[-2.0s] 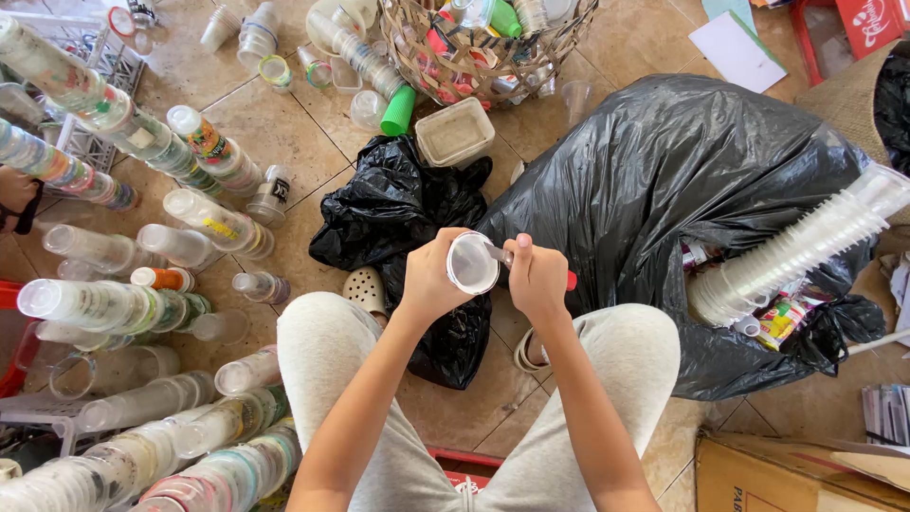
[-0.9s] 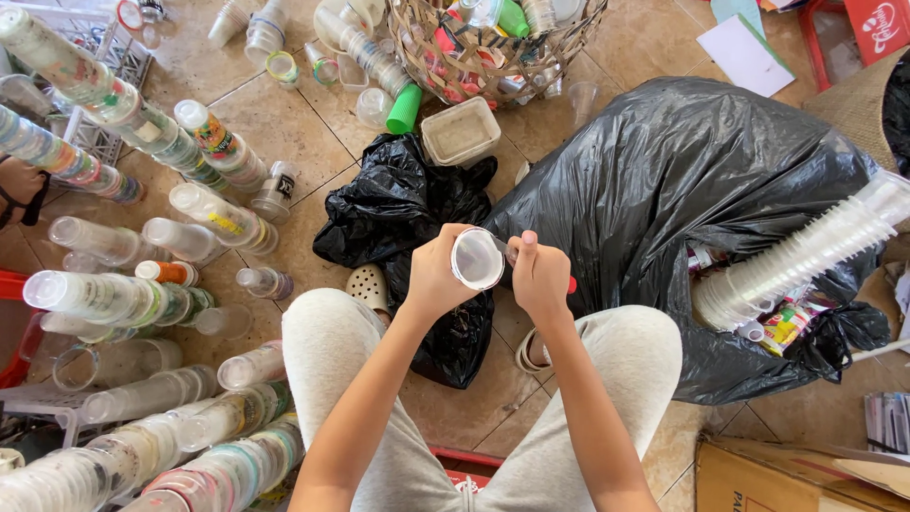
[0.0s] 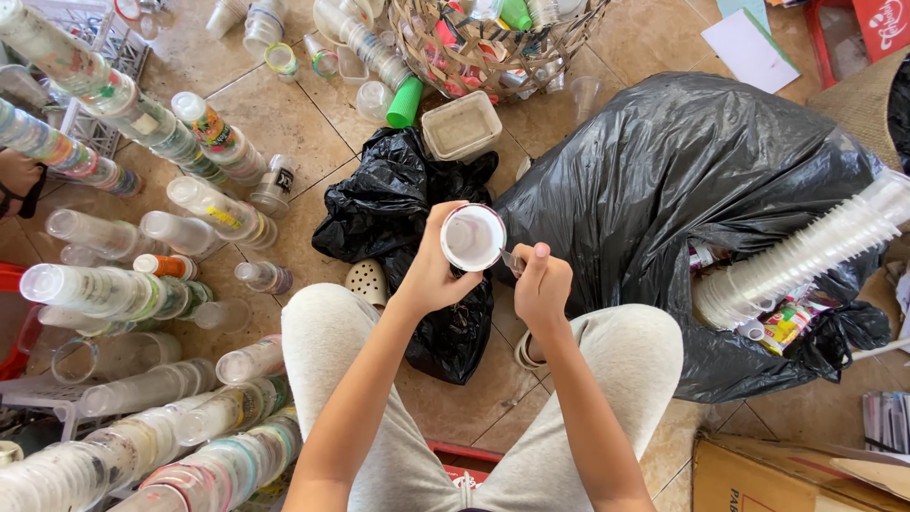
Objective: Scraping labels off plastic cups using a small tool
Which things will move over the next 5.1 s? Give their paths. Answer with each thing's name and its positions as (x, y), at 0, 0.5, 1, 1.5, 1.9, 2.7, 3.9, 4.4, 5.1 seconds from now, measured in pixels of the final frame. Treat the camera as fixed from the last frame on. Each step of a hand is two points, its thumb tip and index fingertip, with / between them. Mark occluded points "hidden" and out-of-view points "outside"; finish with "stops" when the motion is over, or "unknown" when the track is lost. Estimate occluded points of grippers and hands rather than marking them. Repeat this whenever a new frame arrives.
white plastic cup with purple label: (472, 239) (467, 252) (475, 262) (468, 255) (475, 263) (459, 240) (470, 238) (472, 258) (464, 239)
red utility knife: (520, 266) (535, 278) (542, 265) (540, 277) (543, 265) (517, 271) (525, 284) (524, 277) (525, 290)
left hand: (484, 264)/(466, 208) (479, 265)/(464, 219) (495, 276)/(481, 231) (488, 269)/(469, 225) (493, 273)/(477, 234) (474, 248)/(452, 209) (485, 245)/(459, 210) (487, 259)/(459, 236) (487, 254)/(441, 216)
right hand: (544, 243)/(524, 283) (528, 247)/(515, 284) (536, 238)/(516, 263) (526, 251)/(511, 280) (538, 241)/(519, 266) (544, 253)/(516, 288) (525, 260)/(504, 287) (532, 253)/(508, 281) (534, 221)/(524, 243)

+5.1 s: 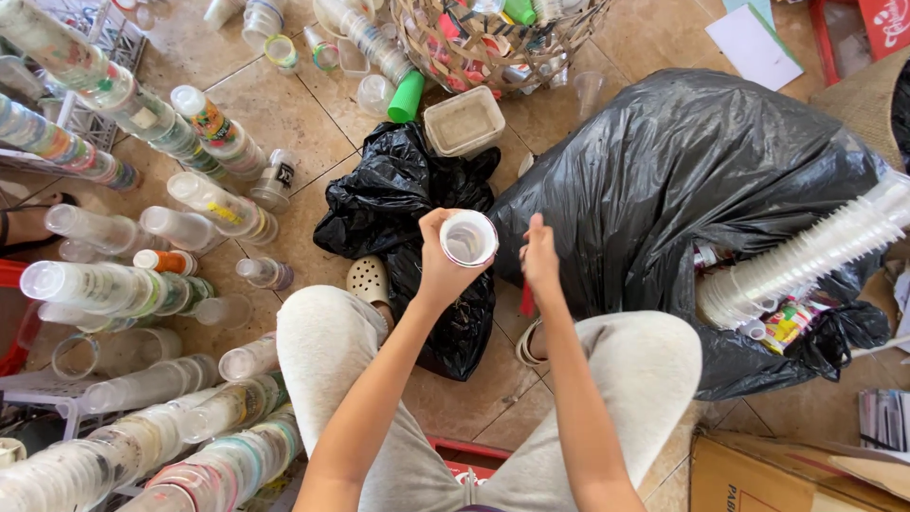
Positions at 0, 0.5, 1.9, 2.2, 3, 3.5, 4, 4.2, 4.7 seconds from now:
white plastic cup with purple label: (468, 239) (486, 249) (274, 300) (268, 328) (315, 316) (314, 311) (287, 344) (287, 344) hidden
red utility knife: (529, 289) (483, 344) hidden hidden hidden hidden hidden hidden hidden
left hand: (490, 254)/(444, 216) (503, 267)/(480, 242) (306, 303)/(297, 272) (313, 363)/(335, 355) (348, 355)/(361, 352) (348, 337)/(362, 334) (334, 272)/(342, 263) (367, 240)/(368, 224) (644, 305)/(669, 283)
right hand: (538, 219)/(528, 241) (474, 314)/(488, 310) (341, 304)/(346, 266) (301, 321)/(300, 299) (342, 333)/(336, 321) (338, 325)/(329, 315) (318, 280)/(318, 260) (382, 258)/(379, 242) (660, 251)/(654, 258)

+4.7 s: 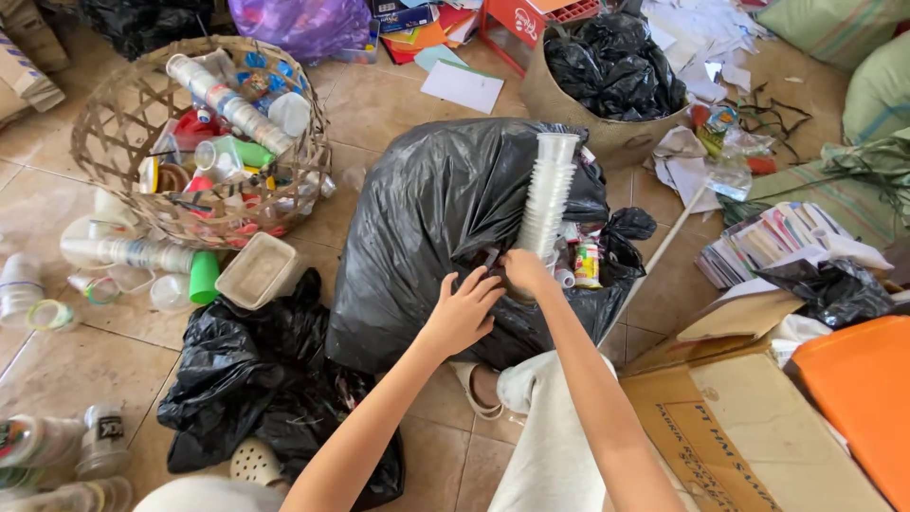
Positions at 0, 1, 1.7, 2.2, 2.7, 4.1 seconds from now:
white plastic cup with orange-yellow label: hidden hidden hidden hidden (556, 238) (353, 312)
left hand: (492, 318)/(500, 290) (485, 284)/(471, 280) (487, 280)/(476, 277) (488, 276)/(478, 271) (452, 288)/(459, 268) (370, 319)/(339, 298)
right hand: (503, 259)/(505, 265) (510, 284)/(512, 283) (498, 259)/(498, 263) (508, 255)/(507, 259) (556, 240)/(583, 233) (386, 316)/(383, 329)

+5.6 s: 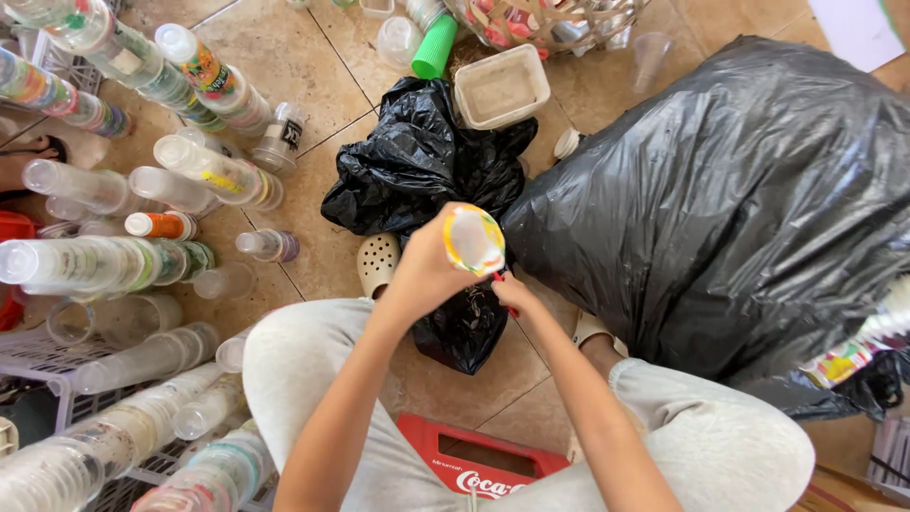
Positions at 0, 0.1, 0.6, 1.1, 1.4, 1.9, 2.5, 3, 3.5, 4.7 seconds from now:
red utility knife: (505, 292) (506, 281) (604, 276) (564, 328) (571, 320) (578, 337) (576, 347) (565, 331) (560, 329) (563, 339)
white plastic cup with orange-yellow label: (472, 240) (462, 233) (470, 260) (503, 303) (510, 300) (508, 321) (491, 322) (492, 282) (497, 302) (484, 321)
left hand: (494, 269)/(481, 211) (481, 263)/(467, 207) (484, 256)/(473, 231) (525, 287)/(524, 271) (526, 289)/(533, 268) (518, 354)/(530, 306) (488, 369)/(511, 316) (498, 291)/(505, 253) (479, 318)/(509, 278) (476, 359)/(495, 307)
right hand: (488, 285)/(495, 283) (490, 283)/(502, 284) (605, 293)/(599, 269) (563, 344)/(560, 295) (571, 334)/(569, 292) (577, 345)/(571, 313) (576, 364)/(569, 330) (564, 350)/(551, 314) (559, 341)/(560, 311) (564, 350)/(558, 320)

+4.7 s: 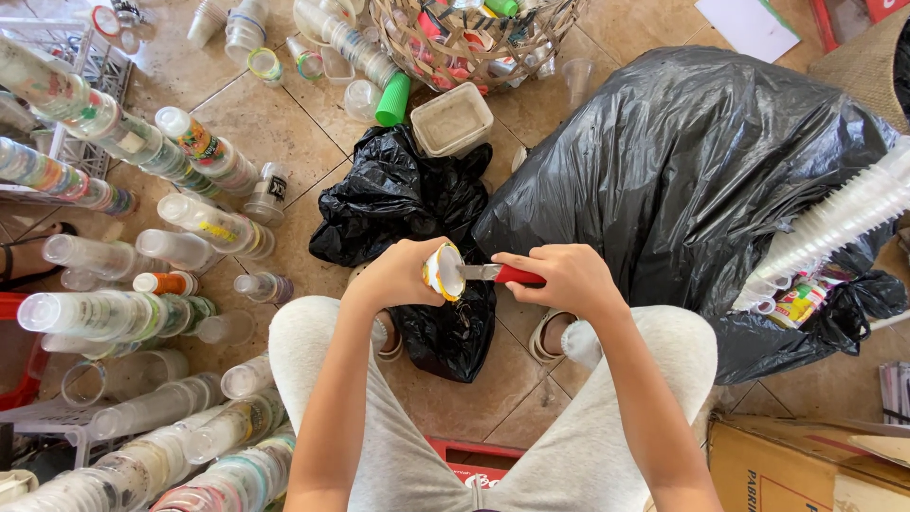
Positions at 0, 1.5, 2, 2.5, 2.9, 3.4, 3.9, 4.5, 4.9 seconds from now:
red utility knife: (509, 274) (495, 254) (491, 241) (489, 238) (482, 232) (493, 197) (525, 160) (560, 278) (579, 266)
white plastic cup with orange-yellow label: (444, 272) (486, 286) (484, 274) (482, 272) (476, 267) (487, 241) (465, 232) (475, 281) (485, 280)
left hand: (442, 303)/(452, 260) (500, 304)/(490, 286) (498, 289)/(488, 276) (495, 289)/(486, 272) (492, 282)/(480, 267) (500, 263)/(492, 233) (493, 251)/(461, 173) (468, 285)/(478, 245) (481, 307)/(489, 255)
right hand: (510, 280)/(501, 258) (515, 299)/(525, 289) (518, 294)/(519, 300) (515, 308)/(518, 302) (499, 324)/(501, 320) (486, 237)/(478, 237) (515, 164)/(498, 147) (527, 287)/(516, 252) (541, 286)/(535, 255)

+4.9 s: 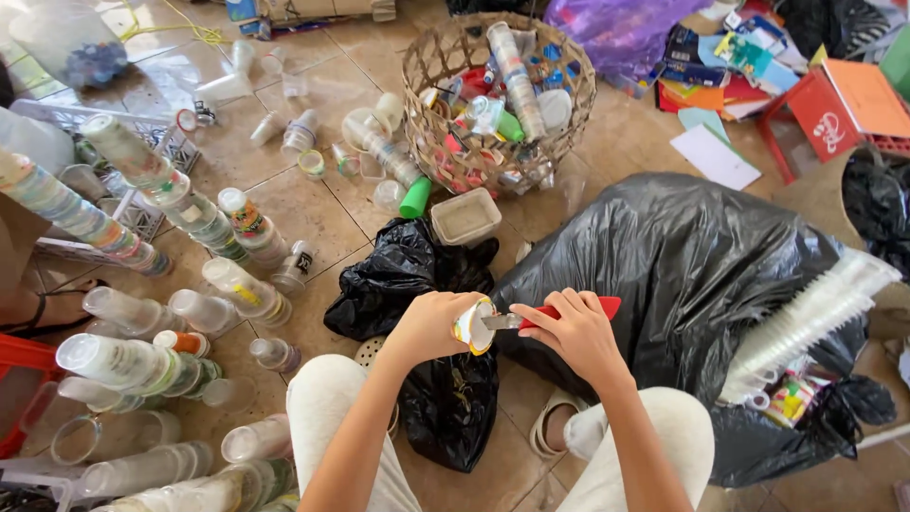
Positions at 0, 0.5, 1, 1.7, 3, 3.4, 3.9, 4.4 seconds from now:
red utility knife: (550, 314) (553, 325) (549, 331) (540, 330) (564, 319) (529, 326) (527, 309) (493, 288)
white plastic cup with orange-yellow label: (475, 324) (483, 338) (479, 365) (476, 309) (494, 325) (495, 343) (458, 330) (452, 341)
left hand: (470, 348)/(479, 304) (489, 369)/(493, 326) (470, 397)/(477, 373) (484, 310)/(481, 283) (490, 353)/(501, 301) (500, 375)/(506, 331) (455, 358)/(447, 316) (453, 357)/(449, 317)
right hand: (520, 330)/(516, 304) (523, 343)/(519, 317) (519, 356)/(516, 331) (517, 335)/(514, 313) (528, 332)/(543, 304) (514, 323)/(518, 327) (504, 312)/(505, 313) (467, 295)/(473, 297)

